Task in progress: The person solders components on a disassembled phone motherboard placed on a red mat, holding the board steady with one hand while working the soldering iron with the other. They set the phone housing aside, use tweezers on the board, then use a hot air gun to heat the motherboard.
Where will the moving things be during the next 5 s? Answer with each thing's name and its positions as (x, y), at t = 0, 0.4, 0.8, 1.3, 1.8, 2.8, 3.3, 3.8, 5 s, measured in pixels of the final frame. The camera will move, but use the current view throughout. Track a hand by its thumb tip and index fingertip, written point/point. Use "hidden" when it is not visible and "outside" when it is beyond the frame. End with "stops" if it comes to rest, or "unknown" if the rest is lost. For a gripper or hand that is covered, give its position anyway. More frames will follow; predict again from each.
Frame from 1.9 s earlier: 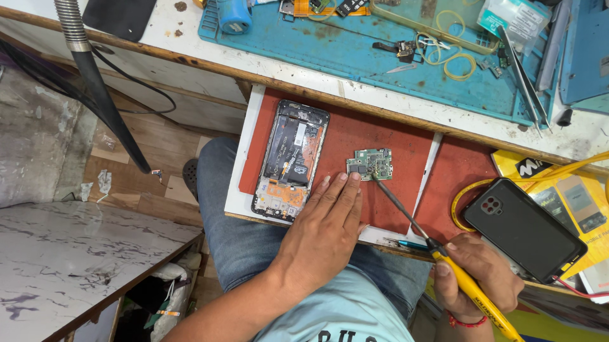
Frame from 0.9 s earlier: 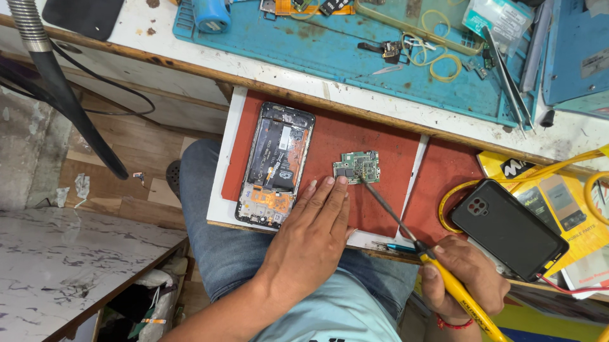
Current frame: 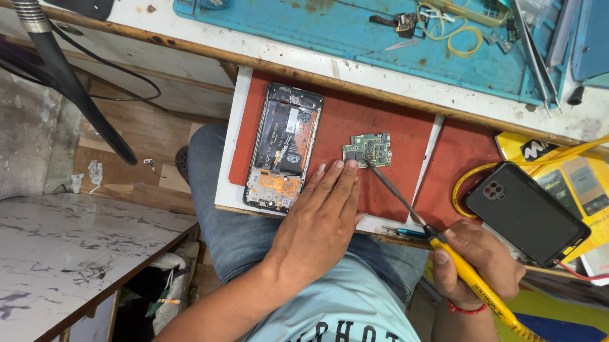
phone housing with black battery and copper patches: (284, 147) (284, 147) (284, 147) (287, 137) (295, 137) (345, 15) outside outside hidden
left hand: (360, 215)/(353, 178) (359, 216)/(352, 178) (357, 210)/(350, 181) (311, 178)/(266, 126) (302, 179)/(259, 105) (317, 68)/outside (387, 11)/(364, 1) unknown

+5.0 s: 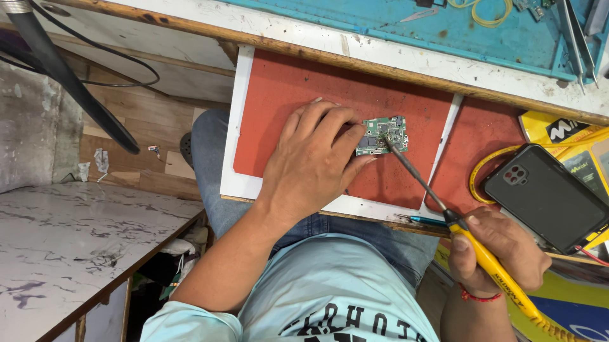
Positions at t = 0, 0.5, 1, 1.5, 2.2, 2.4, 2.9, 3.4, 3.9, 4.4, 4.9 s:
yellow soldering iron: (470, 243) (470, 242) (482, 230) (473, 238) (472, 247) (475, 244) (473, 244) (469, 241) (470, 242) (469, 241) (479, 247)
right hand: (465, 232)/(476, 223) (465, 235)/(474, 225) (477, 222)/(485, 214) (466, 226)/(476, 219) (465, 233)/(475, 226) (470, 235)/(479, 225) (469, 236)/(479, 226) (466, 235)/(477, 226) (464, 232)/(475, 225) (463, 232)/(476, 225) (476, 244)/(487, 229)

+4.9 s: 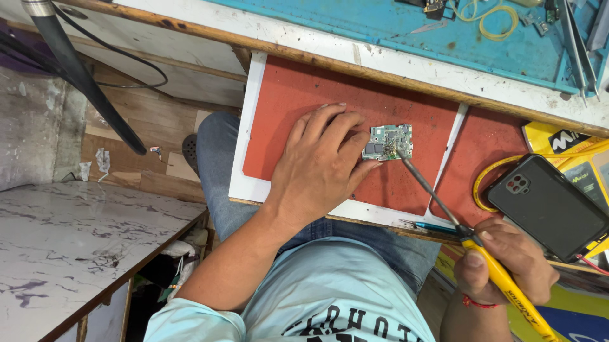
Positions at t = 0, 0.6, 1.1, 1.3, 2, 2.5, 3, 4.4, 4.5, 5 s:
yellow soldering iron: (481, 255) (467, 248) (469, 246) (470, 248) (476, 249) (469, 240) (475, 219) (456, 241) (450, 239) (462, 252)
left hand: (375, 165)/(365, 138) (375, 167)/(364, 138) (375, 166)/(365, 138) (376, 167)/(366, 136) (375, 167)/(364, 140) (370, 165)/(362, 138) (367, 157)/(367, 130) (362, 162)/(360, 132) (361, 162)/(359, 133) (358, 165)/(356, 136)
right hand: (479, 251)/(489, 236) (464, 240)/(473, 231) (466, 239)/(476, 230) (469, 241)/(478, 232) (468, 239)/(477, 231) (462, 228)/(471, 222) (466, 208)/(472, 204) (445, 228)/(457, 222) (442, 229)/(455, 222) (453, 239)/(464, 229)

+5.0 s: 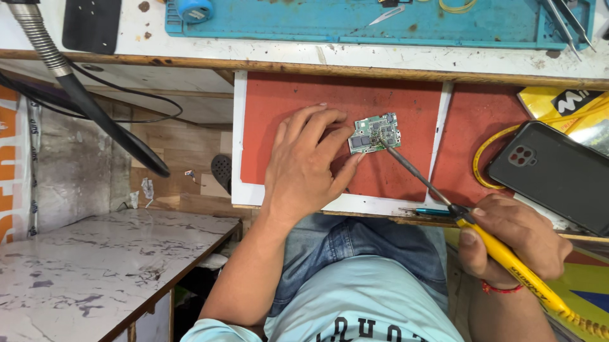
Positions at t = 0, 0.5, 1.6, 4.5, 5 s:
yellow soldering iron: (480, 235) (478, 227) (459, 233) hidden hidden
right hand: (468, 222)/(480, 210) (470, 216)/(482, 207) (447, 219)/(459, 211) outside unknown

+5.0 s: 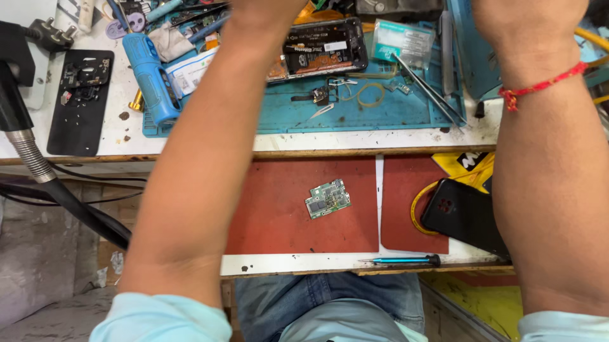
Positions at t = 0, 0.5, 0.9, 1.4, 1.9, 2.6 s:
open phone with white battery and blue board: hidden hidden hidden hidden (333, 219) (314, 221)
flat yellow box: hidden outside (263, 14) hidden hidden hidden

